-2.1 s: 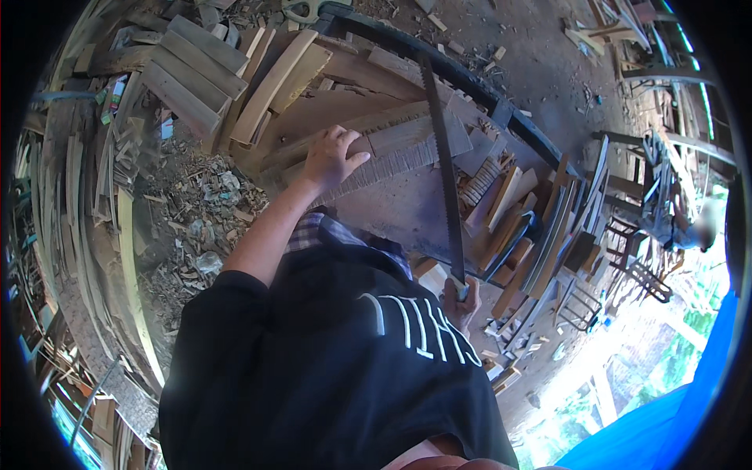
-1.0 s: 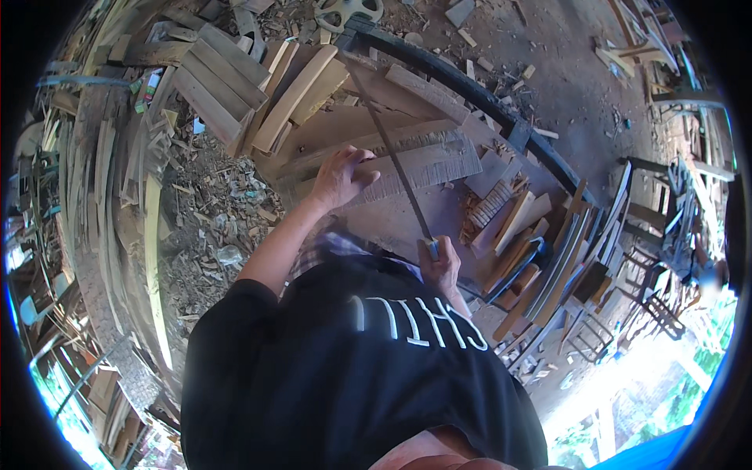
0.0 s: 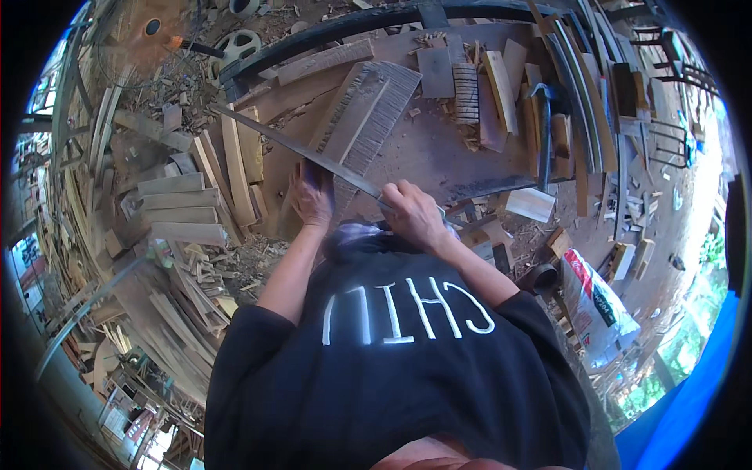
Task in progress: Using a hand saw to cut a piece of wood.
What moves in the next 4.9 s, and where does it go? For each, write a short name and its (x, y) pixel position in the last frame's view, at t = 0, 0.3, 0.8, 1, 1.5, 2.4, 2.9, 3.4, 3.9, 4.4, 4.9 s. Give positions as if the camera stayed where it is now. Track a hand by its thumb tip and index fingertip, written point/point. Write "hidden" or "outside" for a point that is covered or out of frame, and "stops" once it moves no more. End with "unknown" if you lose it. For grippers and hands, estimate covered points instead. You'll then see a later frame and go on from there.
hand saw: (325, 163) (329, 161) (398, 104) (412, 84) (407, 86) (400, 78) (407, 87) (397, 83) (400, 90) (366, 173) (358, 177)
narrow wooden slat: (343, 136) (344, 136) (345, 145) (350, 137) (346, 126) (335, 123) (337, 124) (331, 124) (326, 125) (326, 132) (328, 131)
left hand: (328, 165)/(313, 158) (329, 164)/(315, 159) (329, 161)/(323, 166) (321, 163)/(320, 166) (319, 154)/(314, 152) (312, 138)/(308, 146) (312, 143)/(309, 154) (328, 145)/(305, 143) (303, 128)/(302, 137) (303, 142)/(304, 141) (302, 145)/(298, 146)
right hand: (394, 212)/(396, 200) (395, 211)/(400, 199) (430, 173)/(443, 170) (446, 152)/(457, 149) (443, 139)/(455, 136) (433, 126)/(447, 118) (434, 132)/(447, 123) (430, 136)/(440, 126) (447, 157)/(457, 157) (411, 208)/(419, 198) (411, 213)/(415, 203)

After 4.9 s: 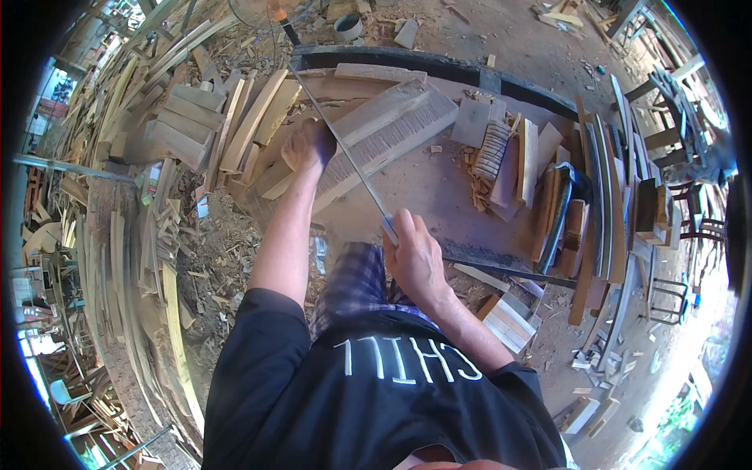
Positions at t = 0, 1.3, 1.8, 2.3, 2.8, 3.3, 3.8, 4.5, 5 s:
hand saw: (353, 164) (341, 141) (347, 153) (350, 166) (350, 157) (339, 143) (339, 135) (345, 155) (338, 140)
right hand: (387, 236)/(396, 224) (369, 218)/(377, 205) (376, 235)/(384, 218) (389, 246)/(396, 229) (382, 236)/(390, 217) (371, 219)/(378, 199) (370, 216)/(379, 201) (378, 233)/(387, 218) (373, 218)/(380, 205)

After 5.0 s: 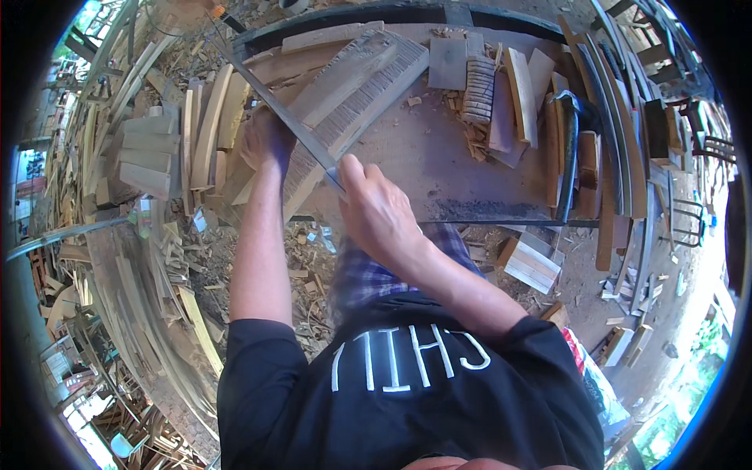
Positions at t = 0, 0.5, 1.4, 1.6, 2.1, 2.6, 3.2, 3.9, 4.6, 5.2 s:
hand saw: (294, 126) (293, 122) (299, 133) (282, 116) (292, 114) (301, 135) (290, 113) (306, 137) (292, 123) (303, 129)
right hand: (358, 200)/(361, 185) (355, 202)/(358, 183) (361, 217)/(370, 199) (346, 199)/(352, 179) (348, 200)/(356, 180) (361, 220)/(367, 200) (350, 194)/(354, 179) (367, 213)/(373, 200) (354, 198)/(357, 183) (358, 206)/(367, 190)

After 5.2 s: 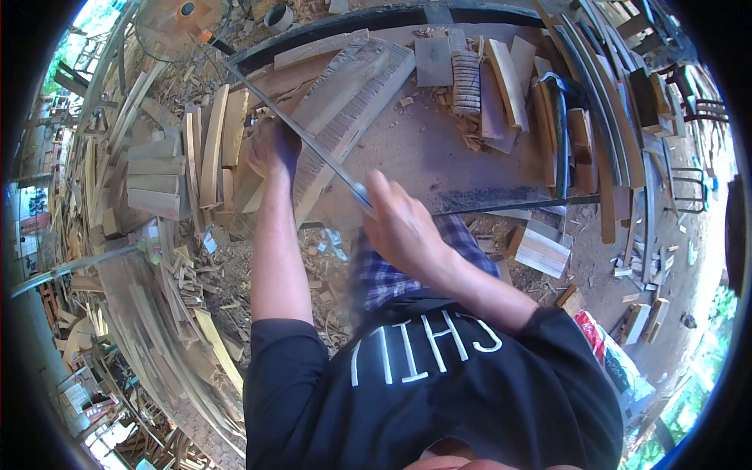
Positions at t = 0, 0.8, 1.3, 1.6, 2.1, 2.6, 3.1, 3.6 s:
hand saw: (304, 136) (332, 161) (480, 92) (507, 113) (442, 107) (434, 138) (393, 131) (354, 98)
narrow wooden slat: (308, 117) (322, 126) (321, 134) (320, 144) (279, 160) (279, 170) stops
left hand: (282, 121)/(275, 126) (294, 118)/(290, 125) (327, 148)/(305, 125) (324, 161)/(296, 135) (302, 164)/(272, 136) (347, 134)/(326, 101) (329, 110)/(314, 107) (315, 99)/(308, 111)
right hand: (364, 204)/(371, 187) (392, 219)/(402, 210) (500, 199)/(509, 203) (518, 208)/(525, 212) (487, 211)/(496, 211) (483, 238)/(492, 227) (434, 208)/(445, 197) (399, 168)/(412, 158)

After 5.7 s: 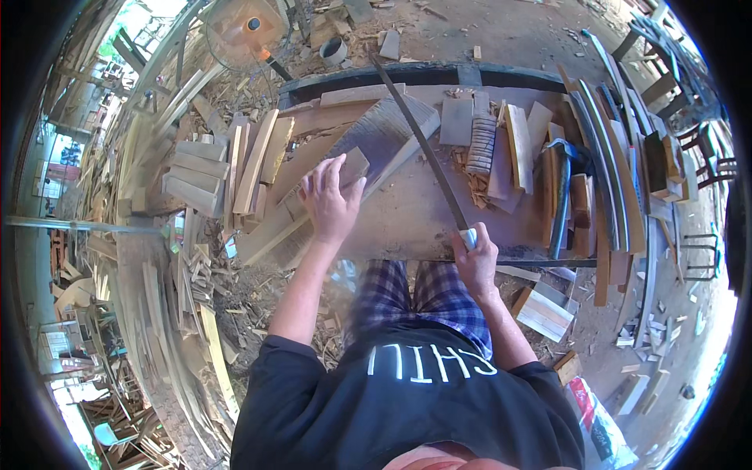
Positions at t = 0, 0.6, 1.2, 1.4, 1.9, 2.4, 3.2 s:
hand saw: (431, 161) (512, 148) (520, 141) (521, 142) (502, 163) (379, 171) (364, 168)
left hand: (361, 178)/(343, 156) (361, 152)/(351, 156) (360, 147)/(357, 149) (363, 145)/(357, 147) (349, 136)/(348, 146) (340, 139)/(340, 155) (344, 146)/(339, 155)
right hand: (454, 234)/(468, 237) (504, 214)/(517, 221) (497, 210)/(521, 196) (497, 212)/(526, 196) (490, 219)/(500, 212) (406, 248)/(421, 242) (397, 253)/(407, 237)

